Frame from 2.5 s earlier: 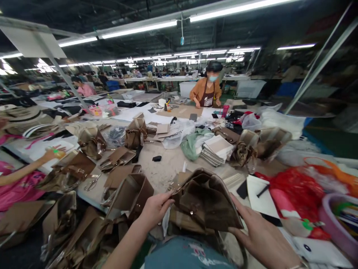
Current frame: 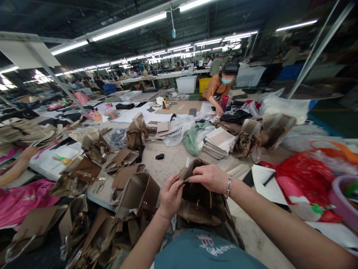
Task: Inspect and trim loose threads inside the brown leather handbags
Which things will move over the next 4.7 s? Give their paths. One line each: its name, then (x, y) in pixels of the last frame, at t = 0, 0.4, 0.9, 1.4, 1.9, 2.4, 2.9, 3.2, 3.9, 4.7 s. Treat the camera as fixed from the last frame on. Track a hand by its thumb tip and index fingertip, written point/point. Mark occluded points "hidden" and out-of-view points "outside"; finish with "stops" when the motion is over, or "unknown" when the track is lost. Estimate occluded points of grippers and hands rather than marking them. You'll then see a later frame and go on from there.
left hand: (181, 187)/(183, 182) (180, 188)/(183, 185) (181, 188)/(184, 182) (183, 188)/(187, 181) (184, 189)/(188, 184) (183, 187)/(187, 183) (184, 184)/(180, 175) (188, 181)/(187, 173) (185, 177)/(187, 175) (185, 172)/(186, 173)
right hand: (199, 179)/(190, 181) (198, 179)/(192, 179) (197, 177)/(193, 179) (199, 177)/(192, 179) (200, 182)/(190, 180) (195, 180)/(192, 181) (191, 176)/(190, 176) (190, 174)/(191, 174) (197, 164)/(200, 162) (193, 162)/(195, 160)

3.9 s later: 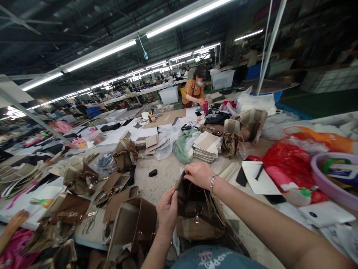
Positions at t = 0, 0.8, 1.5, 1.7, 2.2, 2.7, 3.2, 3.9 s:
left hand: (176, 195)/(177, 191) (175, 188)/(177, 188) (176, 182)/(175, 184) (175, 181)/(174, 187) (174, 181)/(173, 185) (180, 183)/(180, 175) (176, 176)/(180, 175) (186, 188)/(189, 190)
right hand: (185, 177)/(188, 174) (182, 176)/(184, 172) (179, 175)/(182, 171) (179, 176)/(181, 170) (180, 172)/(180, 167) (184, 176)/(180, 166) (197, 179)/(193, 184) (211, 197)/(206, 183)

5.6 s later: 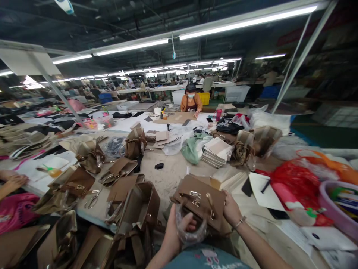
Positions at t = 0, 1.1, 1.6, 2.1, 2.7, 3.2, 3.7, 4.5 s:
brown leather handbag: (200, 203) (201, 202) (198, 199) (199, 199) (196, 196) (200, 201) (207, 203) (211, 202)
left hand: (192, 213)/(185, 204) (184, 221)/(181, 217) (183, 223)/(183, 220) (184, 217)/(189, 213) (181, 221)/(188, 217) (186, 232)/(198, 231) unknown
right hand: (218, 197)/(214, 194) (219, 214)/(217, 207) (220, 205)/(220, 193) unknown

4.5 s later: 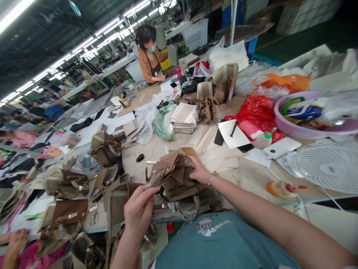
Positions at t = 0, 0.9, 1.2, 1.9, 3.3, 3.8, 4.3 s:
brown leather handbag: (175, 178) (178, 171) (178, 168) (186, 167) (167, 170) (171, 172) (170, 174)
left hand: (155, 196)/(160, 190) (179, 188)/(178, 177) (177, 182)/(177, 171) (175, 182)/(180, 178) (166, 181)/(166, 177) (172, 185)/(172, 182) unknown
right hand: (190, 177)/(185, 161) (187, 180)/(179, 180) (185, 183)/(175, 182) (209, 164)/(204, 158) (190, 167)/(186, 165) (181, 176)/(175, 172) (184, 180)/(178, 180)

